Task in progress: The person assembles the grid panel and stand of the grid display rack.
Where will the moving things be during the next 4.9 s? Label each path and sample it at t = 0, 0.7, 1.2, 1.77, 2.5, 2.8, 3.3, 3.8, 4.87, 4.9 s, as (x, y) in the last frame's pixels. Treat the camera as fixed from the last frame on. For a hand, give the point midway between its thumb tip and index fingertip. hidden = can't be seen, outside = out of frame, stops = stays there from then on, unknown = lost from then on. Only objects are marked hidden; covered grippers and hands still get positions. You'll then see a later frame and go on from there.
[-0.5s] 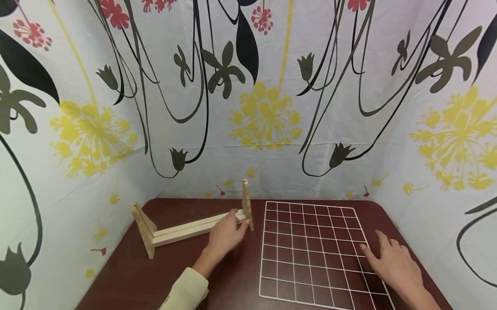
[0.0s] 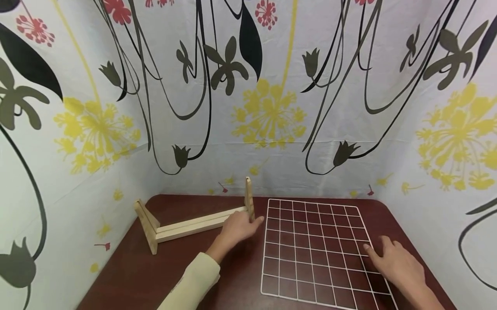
white wire grid panel: (318, 248) (318, 248) (318, 248) (318, 248) (320, 247) (319, 248) (319, 247) (320, 245) (322, 228) (322, 228)
left hand: (262, 224) (272, 231) (269, 235) (269, 234) (271, 235) (270, 236) (269, 234) (268, 235) (266, 211) (265, 210)
right hand: (378, 243) (380, 261) (385, 261) (383, 262) (383, 266) (384, 267) (384, 266) (386, 267) (389, 246) (389, 245)

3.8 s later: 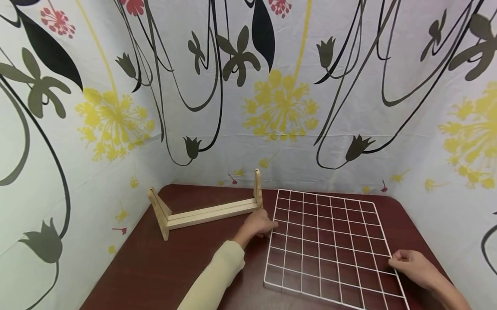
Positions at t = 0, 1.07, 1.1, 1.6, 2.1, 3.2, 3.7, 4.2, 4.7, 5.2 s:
white wire grid panel: (329, 240) (332, 224) (332, 224) (318, 216) (301, 215) (298, 212) (305, 214) stops
left hand: (277, 228) (276, 204) (275, 204) (263, 202) (250, 202) (244, 201) (249, 203) (253, 205) (253, 206) (252, 202)
right hand: (397, 264) (401, 244) (401, 243) (392, 234) (373, 231) (356, 223) (305, 215) (297, 203) (299, 199) (301, 196)

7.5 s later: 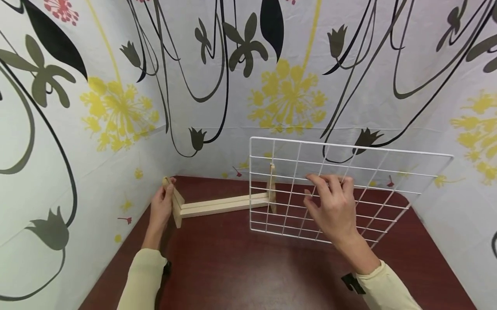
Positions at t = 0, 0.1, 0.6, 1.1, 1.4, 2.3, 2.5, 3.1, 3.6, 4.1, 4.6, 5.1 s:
white wire grid panel: (327, 200) (328, 200) (332, 198) (336, 199) (338, 199) (333, 173) (333, 158) (328, 120) (331, 118) (334, 116) (327, 121) (322, 122)
wooden rack stand: (225, 205) (231, 205) (253, 204) (275, 202) (288, 200) (299, 196) stops
left hand: (178, 182) (183, 182) (210, 178) (234, 173) (247, 170) (261, 166) stops
right hand: (314, 182) (313, 182) (318, 184) (321, 183) (323, 184) (316, 162) (314, 149) (307, 112) (310, 111) (312, 109) (313, 111) (308, 113)

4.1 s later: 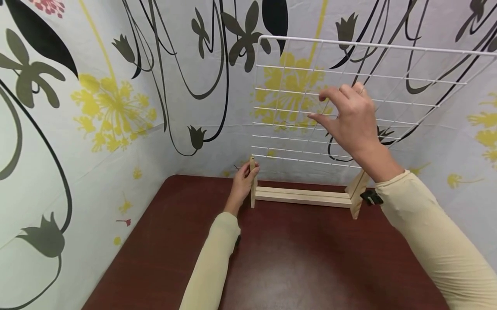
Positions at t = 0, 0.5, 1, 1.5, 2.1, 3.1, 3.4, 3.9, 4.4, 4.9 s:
white wire grid panel: (344, 115) (335, 119) (329, 121) (322, 120) stops
left hand: (262, 165) (263, 165) (263, 166) (263, 165) (262, 165) (256, 117) (255, 78) (259, 55) (261, 55) (255, 56)
right hand: (319, 106) (320, 109) (314, 110) (309, 107) (307, 109) (308, 107) (307, 108) (310, 109) (378, 73) (428, 48)

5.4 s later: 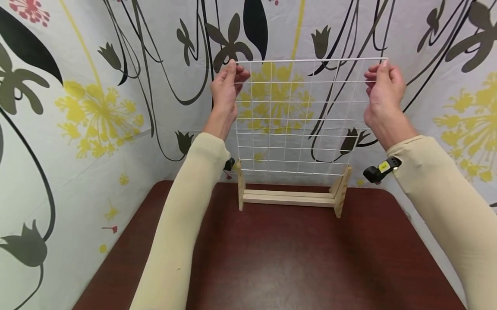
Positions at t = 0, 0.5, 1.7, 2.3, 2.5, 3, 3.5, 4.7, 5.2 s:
white wire grid panel: (300, 125) (298, 126) (299, 134) (299, 138) (299, 139) (298, 143) (298, 147) (298, 156) (297, 158)
left hand: (242, 65) (242, 68) (243, 79) (244, 86) (244, 88) (244, 93) (245, 97) (246, 112) (247, 115)
right hand: (383, 62) (378, 65) (373, 78) (371, 82) (370, 84) (368, 91) (368, 96) (365, 112) (365, 119)

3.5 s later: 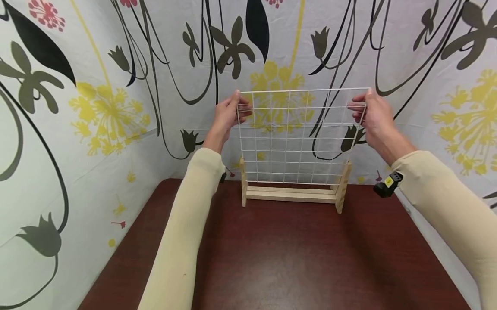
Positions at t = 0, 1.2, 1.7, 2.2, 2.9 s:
white wire grid panel: (299, 144) (299, 153) stops
left hand: (248, 96) (248, 110) (249, 114) stops
right hand: (366, 93) (363, 109) (363, 116) (364, 119) (360, 121)

